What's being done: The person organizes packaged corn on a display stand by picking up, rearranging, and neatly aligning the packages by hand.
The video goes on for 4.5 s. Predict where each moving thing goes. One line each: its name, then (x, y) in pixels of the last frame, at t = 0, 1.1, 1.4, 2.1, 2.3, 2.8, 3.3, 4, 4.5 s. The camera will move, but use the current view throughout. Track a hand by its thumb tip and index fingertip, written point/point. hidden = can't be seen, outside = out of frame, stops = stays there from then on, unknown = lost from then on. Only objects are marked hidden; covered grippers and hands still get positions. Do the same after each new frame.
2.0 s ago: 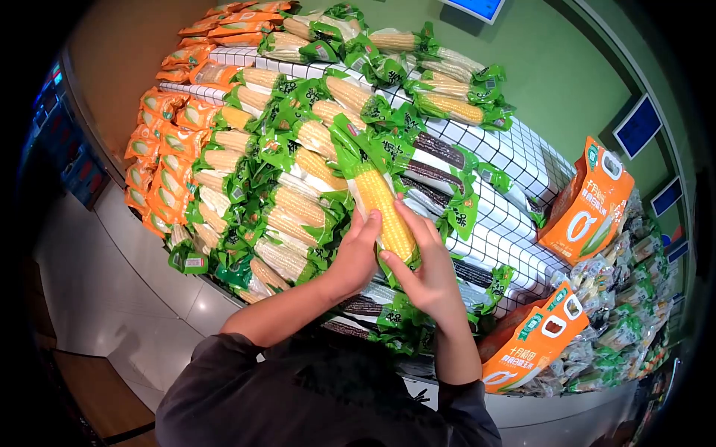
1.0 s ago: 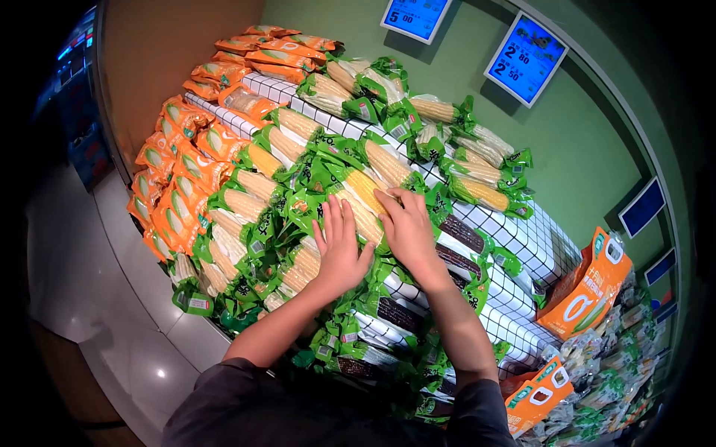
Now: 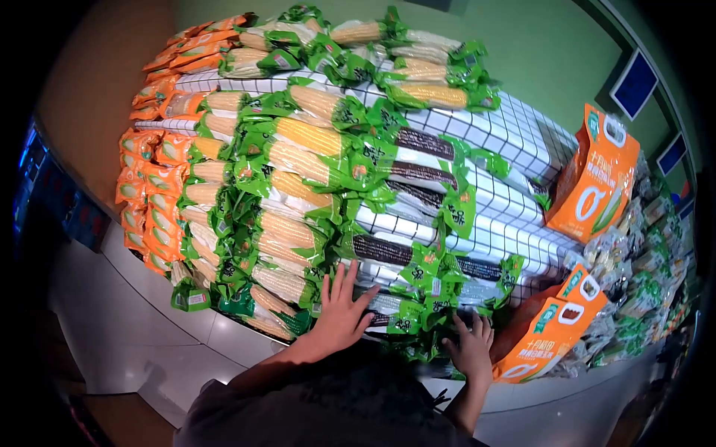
purple corn in green wrapper: (384, 304) hidden hidden (381, 301) (385, 299) (385, 297) (329, 268) (314, 287) (318, 290)
purple corn in green wrapper: hidden hidden hidden (371, 323) (371, 323) (359, 320) (370, 320) (391, 330) (401, 288)
purple corn in green wrapper: hidden hidden hidden hidden hidden hidden (371, 288) (377, 305) (377, 305)
left hand: (372, 316)/(378, 288) (396, 306)/(411, 285) (397, 314)/(416, 289) (366, 316)/(375, 292) (367, 313)/(372, 289) (358, 310)/(370, 284) (311, 297)/(309, 269) (314, 318)/(305, 294) (321, 319)/(313, 298)
right hand: (447, 338)/(455, 312) (449, 333)/(462, 306) (453, 333)/(466, 306) (379, 332)/(374, 322) (377, 336)/(377, 319) (380, 327)/(375, 316) (390, 326)/(385, 312) (409, 344)/(407, 322) (418, 307)/(421, 282)

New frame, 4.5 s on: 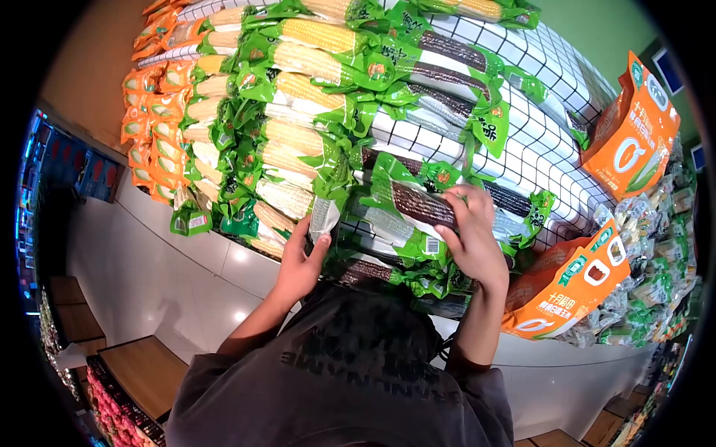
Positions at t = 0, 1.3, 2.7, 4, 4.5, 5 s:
purple corn in green wrapper: (327, 206) (366, 209) (417, 208) (419, 233) (484, 237) (551, 253)
purple corn in green wrapper: (421, 206) (399, 154) (400, 161) (572, 207) (515, 161) (521, 165)
left hand: (327, 237)/(320, 213) (347, 250)/(341, 220) (375, 207)/(397, 181) (356, 227)/(386, 201) (409, 225)/(441, 193) (476, 231)/(513, 210)
right hand: (438, 230)/(444, 200) (409, 172)/(410, 144) (417, 185)/(422, 157) (585, 240)/(596, 209) (531, 184)/(531, 158) (545, 196)/(554, 162)

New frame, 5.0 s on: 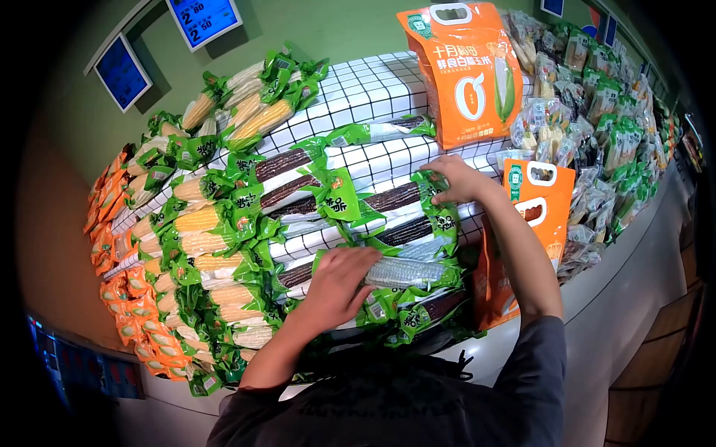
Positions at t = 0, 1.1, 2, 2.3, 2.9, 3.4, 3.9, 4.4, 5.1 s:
purple corn in green wrapper: (403, 273) (431, 174) (386, 177) stops
purple corn in green wrapper: (439, 307) (439, 307) (439, 307) (439, 307) (439, 307) (427, 309) (428, 311) (427, 314) (401, 303)
left hand: (368, 287)/(379, 253) (419, 196)/(415, 169) (400, 219)/(413, 201) (402, 219)/(425, 199) (394, 268)/(400, 249) (398, 277)/(399, 250) (415, 336)/(420, 307) (412, 344)/(418, 334) (369, 330)/(370, 325)
right hand: (433, 202)/(420, 169) (448, 173)/(446, 159) (408, 182)/(403, 162) (408, 181)/(407, 164) (399, 185)/(399, 179) (436, 318)/(425, 299) (437, 327)/(435, 293) (444, 321)/(431, 300) (414, 320)/(410, 290)

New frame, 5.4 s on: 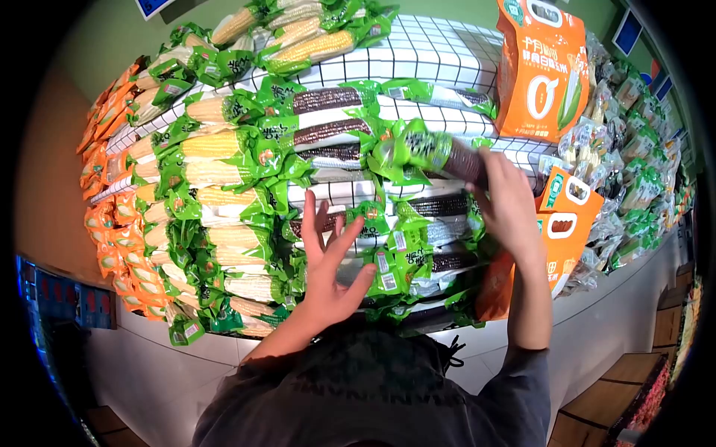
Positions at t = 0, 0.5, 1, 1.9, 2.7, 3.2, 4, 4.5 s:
purple corn in green wrapper: (453, 158) (429, 101) (428, 104) (435, 103) (438, 108) (444, 110) stops
purple corn in green wrapper: (449, 263) (449, 263) (449, 263) (449, 263) (449, 263) (449, 263) (446, 267) (448, 279)
left hand: (373, 264)/(362, 219) (341, 267)/(340, 239) (347, 269)/(351, 248) (355, 274)/(359, 257) (353, 279)/(360, 263) (388, 301)/(400, 287) (418, 275)/(434, 263) (421, 282)/(436, 278)
right hand: (472, 185)/(481, 151) (450, 117)/(445, 89) (449, 122)/(441, 91) (468, 121)/(462, 102) (464, 125)/(467, 109) (471, 279)/(463, 257) (454, 284)/(456, 257) (460, 305)/(462, 273)

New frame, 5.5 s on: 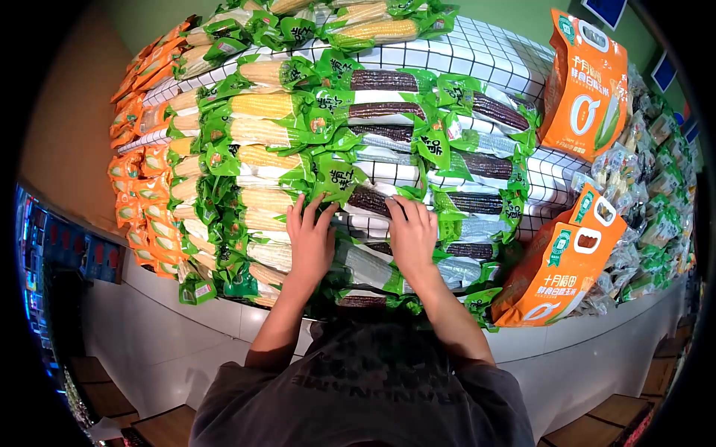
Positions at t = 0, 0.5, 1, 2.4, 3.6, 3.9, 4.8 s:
purple corn in green wrapper: (367, 200) (368, 196) (381, 200) (390, 200) (383, 214) (380, 219) (373, 192)
left hand: (328, 230)/(335, 206) (338, 229)/(340, 202) (350, 231)/(352, 206) (351, 216)/(371, 190) (349, 242)/(365, 216) (348, 245)/(360, 219) (356, 232)/(361, 210)
right hand: (395, 221)/(389, 201) (396, 216)/(392, 191) (398, 223)/(407, 198) (416, 220)/(416, 199) (387, 237)/(396, 205) (389, 236)/(397, 207) (398, 210)/(393, 187)

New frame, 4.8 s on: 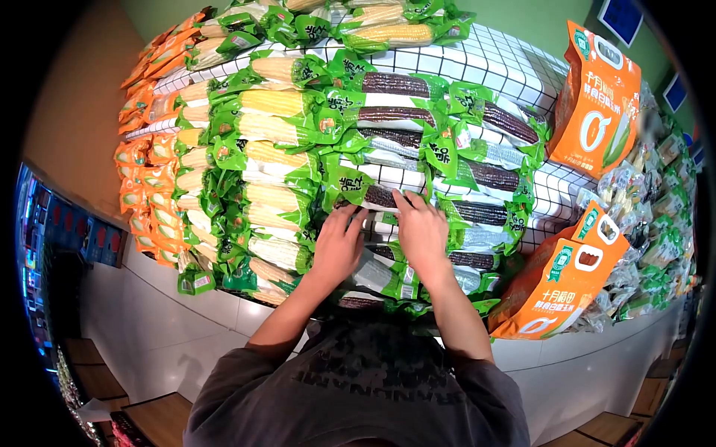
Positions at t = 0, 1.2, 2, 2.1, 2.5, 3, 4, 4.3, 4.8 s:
purple corn in green wrapper: (378, 196) (383, 202) (363, 191) (360, 190) (364, 191) (373, 193) (382, 195) stops
purple corn in green wrapper: (374, 273) (374, 273) (374, 273) (374, 273) (374, 273) (374, 273) (370, 266) (365, 249) (365, 247)
left hand: (359, 235)/(365, 213) (353, 228)/(368, 207) (359, 229)/(370, 210) (359, 229)/(370, 209) (353, 224)/(369, 207) (350, 230)/(363, 213) (349, 271)/(361, 245) (349, 256)/(349, 230) (353, 246)/(352, 228)
right hand: (401, 215)/(398, 192) (415, 209)/(409, 210) (372, 200)/(356, 176) (370, 198)/(354, 178) (376, 197)/(365, 177) (395, 214)/(387, 196) (382, 285)/(386, 258) (383, 249)/(385, 239) (381, 251)/(384, 237)

